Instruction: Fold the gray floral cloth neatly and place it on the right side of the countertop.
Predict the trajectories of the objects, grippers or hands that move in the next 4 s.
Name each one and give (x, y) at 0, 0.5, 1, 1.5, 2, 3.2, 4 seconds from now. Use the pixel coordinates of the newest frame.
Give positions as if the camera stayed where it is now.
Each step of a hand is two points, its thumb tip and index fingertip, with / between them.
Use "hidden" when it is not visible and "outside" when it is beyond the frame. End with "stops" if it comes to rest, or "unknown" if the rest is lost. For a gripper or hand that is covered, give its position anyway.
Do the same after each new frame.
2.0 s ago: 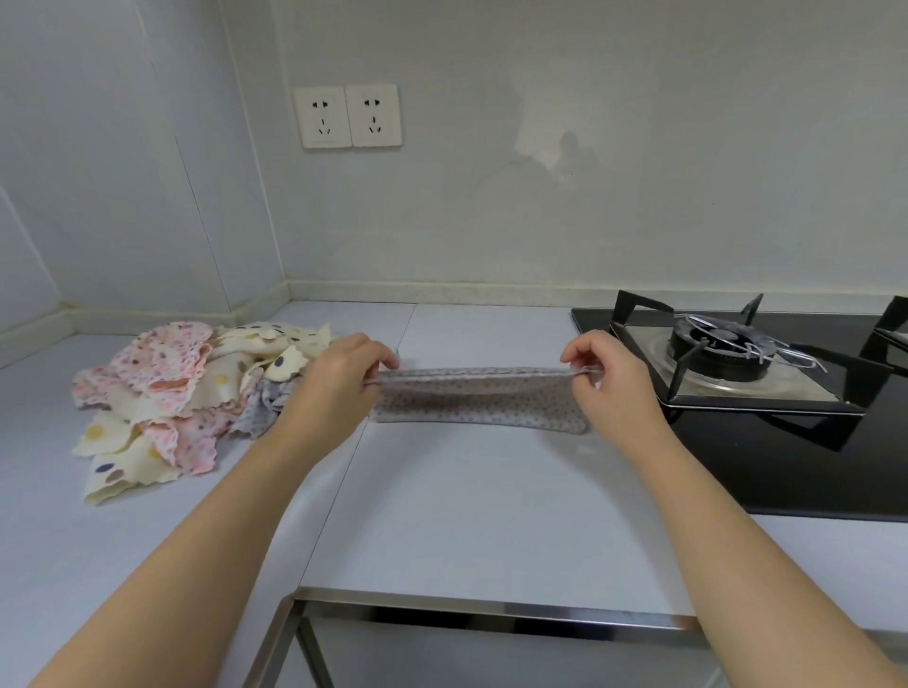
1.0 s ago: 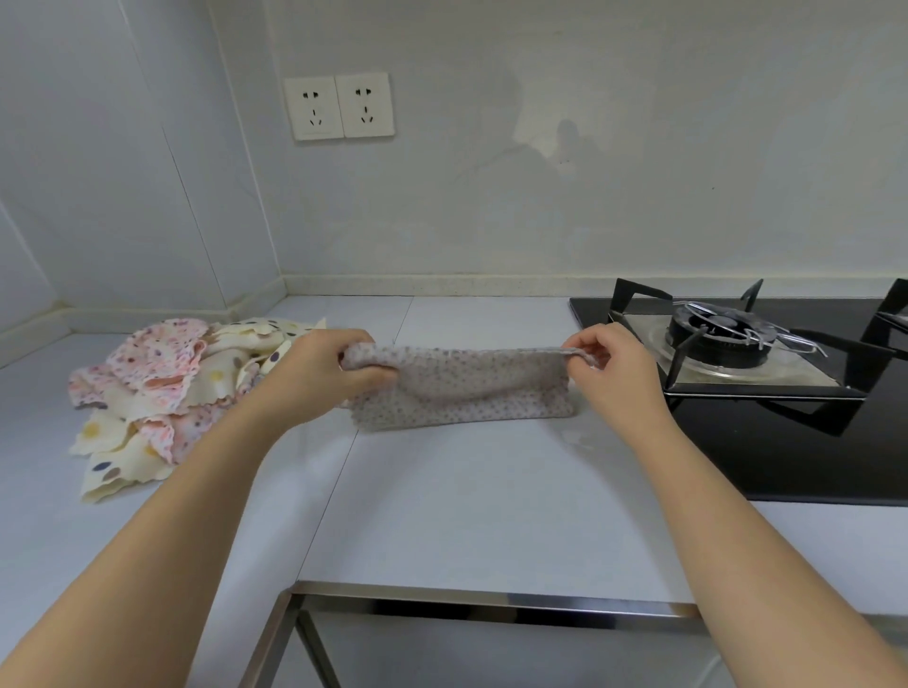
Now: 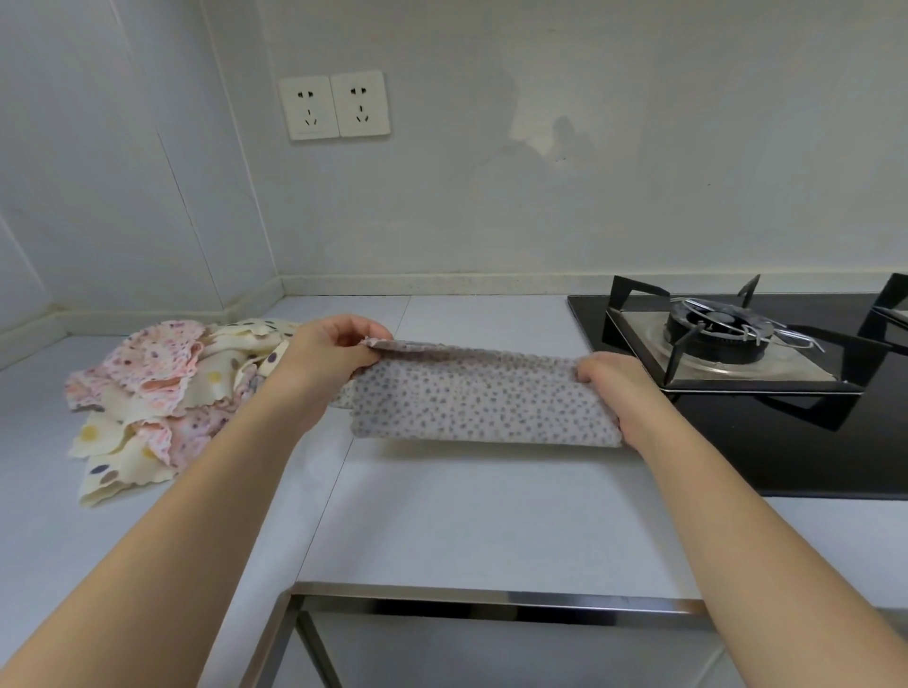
gray floral cloth: (482, 397) (467, 384) (489, 368) (486, 436) (498, 435) (521, 458) (505, 453)
left hand: (372, 354)/(385, 344) (358, 338)/(359, 349) (428, 348)/(436, 334) (466, 434)/(472, 398) (465, 486)/(460, 478) (503, 450)/(503, 444) (467, 436)/(472, 435)
right hand: (581, 379)/(573, 375) (566, 343)/(556, 349) (596, 384)/(571, 357) (538, 401)/(514, 393) (557, 505)/(497, 455) (539, 456)/(536, 466) (524, 420)/(522, 424)

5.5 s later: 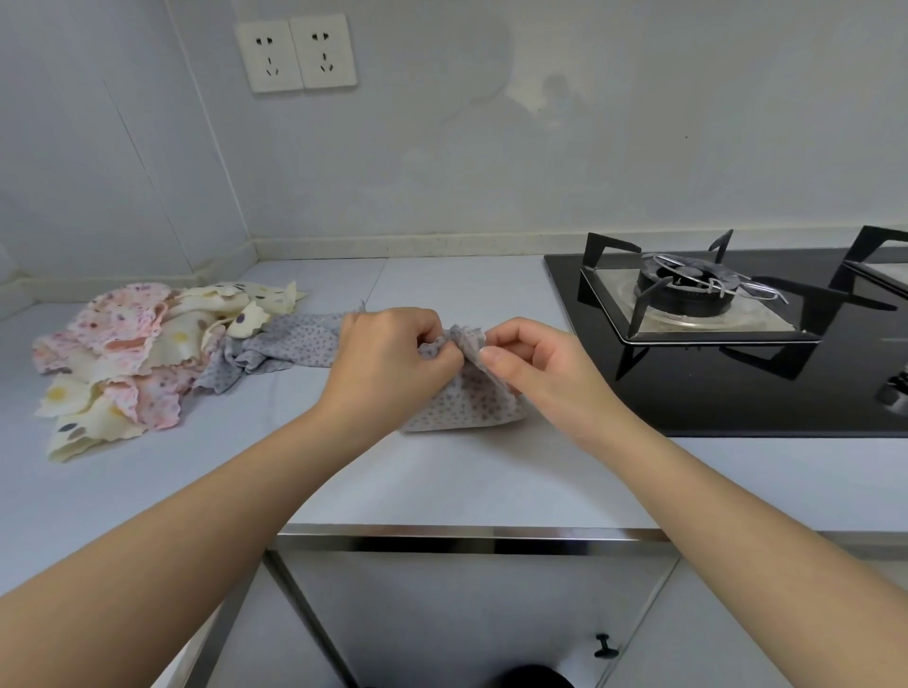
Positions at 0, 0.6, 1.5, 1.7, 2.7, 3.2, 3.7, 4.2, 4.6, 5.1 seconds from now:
gray floral cloth: (465, 389) (463, 341) (472, 134) (476, 267) (475, 424) (471, 428) (471, 428) (471, 428) (471, 428) (486, 467)
left hand: (447, 342)/(416, 364) (468, 300)/(439, 316) (421, 91)/(429, 80) (427, 273)/(437, 282) (453, 421)/(442, 372) (443, 445)/(431, 387) (427, 431)/(420, 383) (434, 363)/(425, 329) (447, 379)/(438, 335) (442, 552)/(470, 471)
right hand: (477, 351)/(478, 351) (495, 298)/(492, 305) (549, 98)/(531, 102) (534, 280)/(527, 273) (505, 412)/(477, 372) (504, 446)/(499, 393) (485, 456)/(493, 400) (472, 370)/(482, 333) (483, 375)/(493, 335) (539, 565)/(499, 449)

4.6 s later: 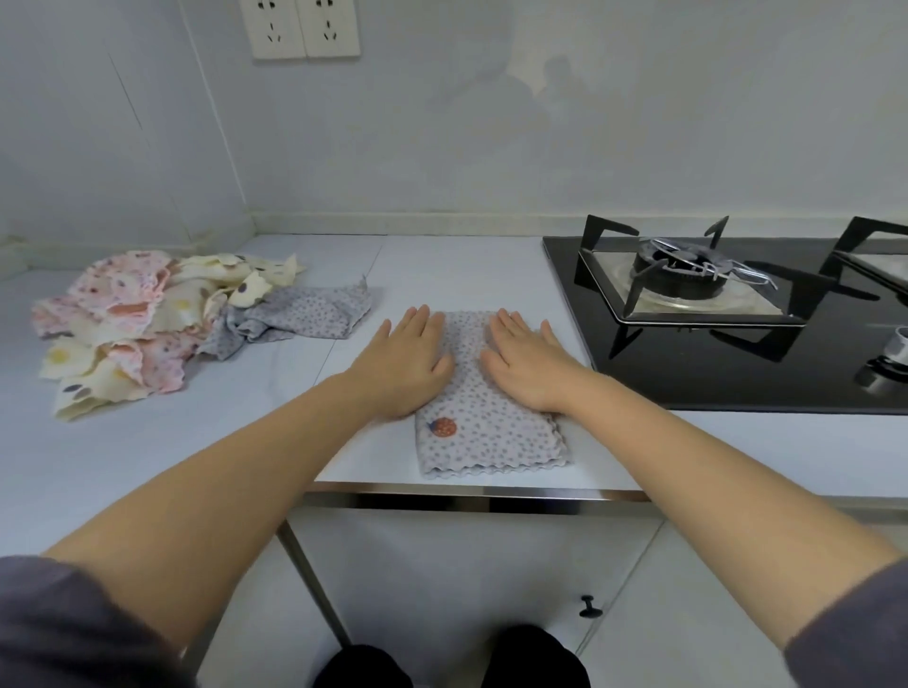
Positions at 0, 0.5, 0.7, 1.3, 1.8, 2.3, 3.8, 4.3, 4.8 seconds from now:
gray floral cloth: (478, 394) (485, 431) (489, 434) (484, 378) (473, 387) (470, 391) (487, 381) (485, 389) (479, 388)
left hand: (448, 351)/(439, 309) (442, 510)/(469, 437) (420, 471)/(462, 450) (432, 348)/(422, 369) (438, 365)/(422, 377) (425, 396)/(410, 405) (473, 407)/(468, 354) (466, 406)/(470, 356) (475, 428)/(463, 369)
right hand: (482, 348)/(492, 311) (532, 524)/(498, 416) (556, 486)/(507, 453) (502, 360)/(513, 374) (450, 344)/(454, 332) (451, 347)/(454, 318) (539, 382)/(529, 395) (525, 399)/(508, 422) (506, 438)/(481, 381)

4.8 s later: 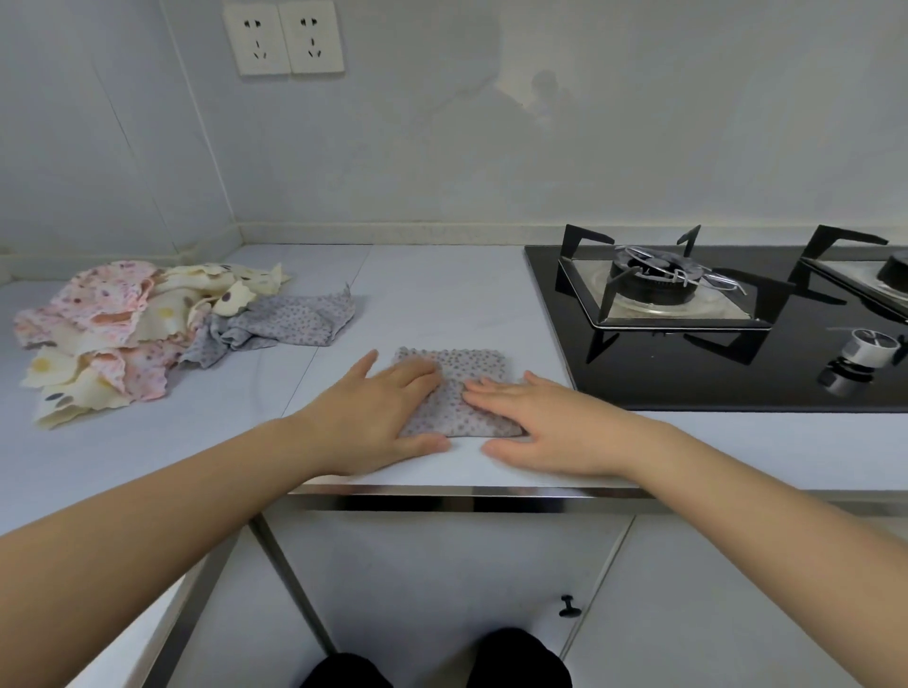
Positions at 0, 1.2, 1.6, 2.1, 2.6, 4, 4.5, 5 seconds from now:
gray floral cloth: (454, 392) (453, 30) outside outside outside outside outside outside
left hand: (451, 430)/(441, 374) (432, 36)/(423, 5) outside outside outside outside outside outside
right hand: (481, 439)/(458, 385) (468, 31)/(467, 28) (607, 2)/outside outside outside outside outside outside

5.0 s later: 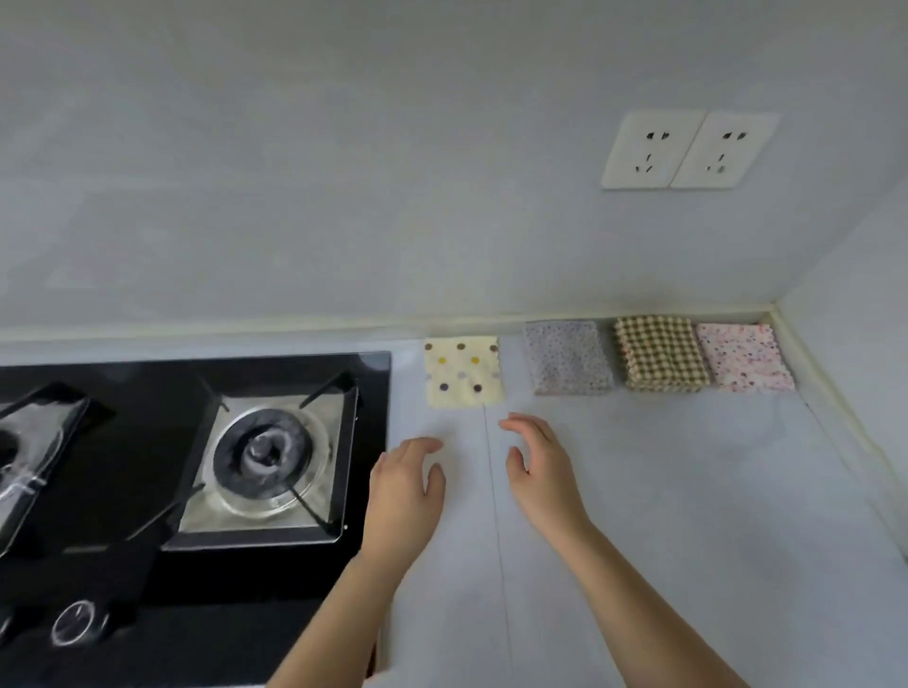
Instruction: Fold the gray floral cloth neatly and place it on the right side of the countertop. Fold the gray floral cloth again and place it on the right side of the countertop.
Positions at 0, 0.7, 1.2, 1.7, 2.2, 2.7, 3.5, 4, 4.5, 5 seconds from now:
left hand: (433, 466)/(440, 442) outside outside outside outside outside outside outside outside outside
right hand: (518, 451)/(503, 425) outside outside outside outside outside outside outside outside outside

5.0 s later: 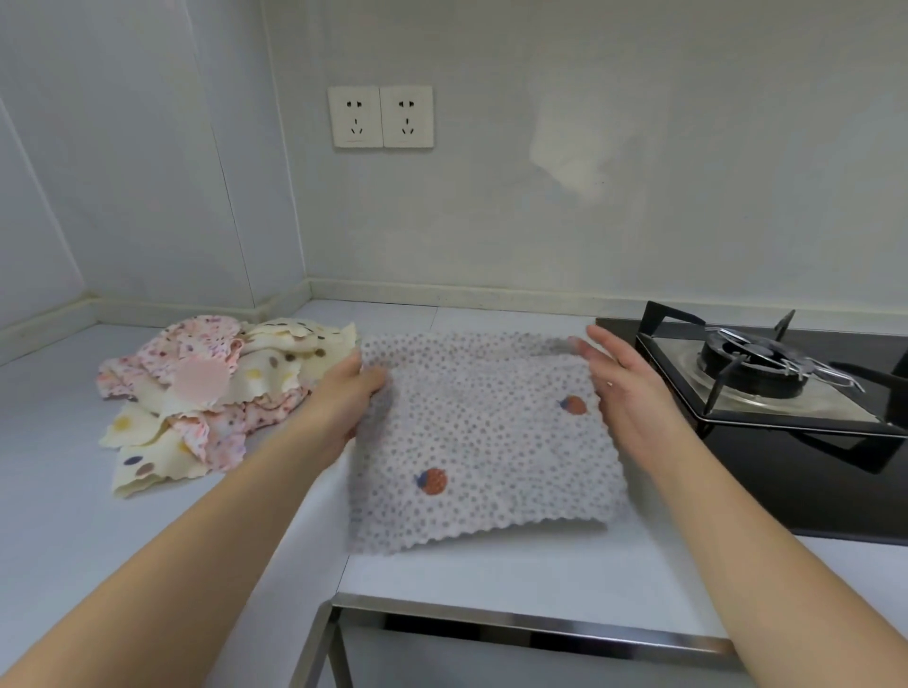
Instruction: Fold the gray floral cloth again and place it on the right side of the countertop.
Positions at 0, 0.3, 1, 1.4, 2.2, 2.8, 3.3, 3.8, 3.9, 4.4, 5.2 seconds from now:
gray floral cloth: (485, 436) (474, 463) (464, 408) (477, 408) (474, 425) (474, 424) (484, 423) (479, 422) (478, 419) (475, 422) (497, 428)
left hand: (387, 370)/(398, 363) (418, 409)/(420, 409) (430, 405)/(425, 403) (397, 428)/(425, 397) (370, 387)/(363, 403) (376, 385)/(369, 402) (389, 379)/(376, 395) (386, 374)/(378, 389) (386, 374)/(376, 388) (460, 412)/(446, 376) (470, 409)/(452, 405)
right hand: (582, 366)/(582, 330) (552, 402)/(534, 398) (488, 465)/(475, 403) (577, 415)/(536, 383) (543, 423)/(540, 385) (544, 398)/(557, 406) (562, 380)/(564, 387) (561, 379)/(560, 384) (563, 377)/(564, 381) (492, 419)/(496, 384) (532, 390)/(534, 383)

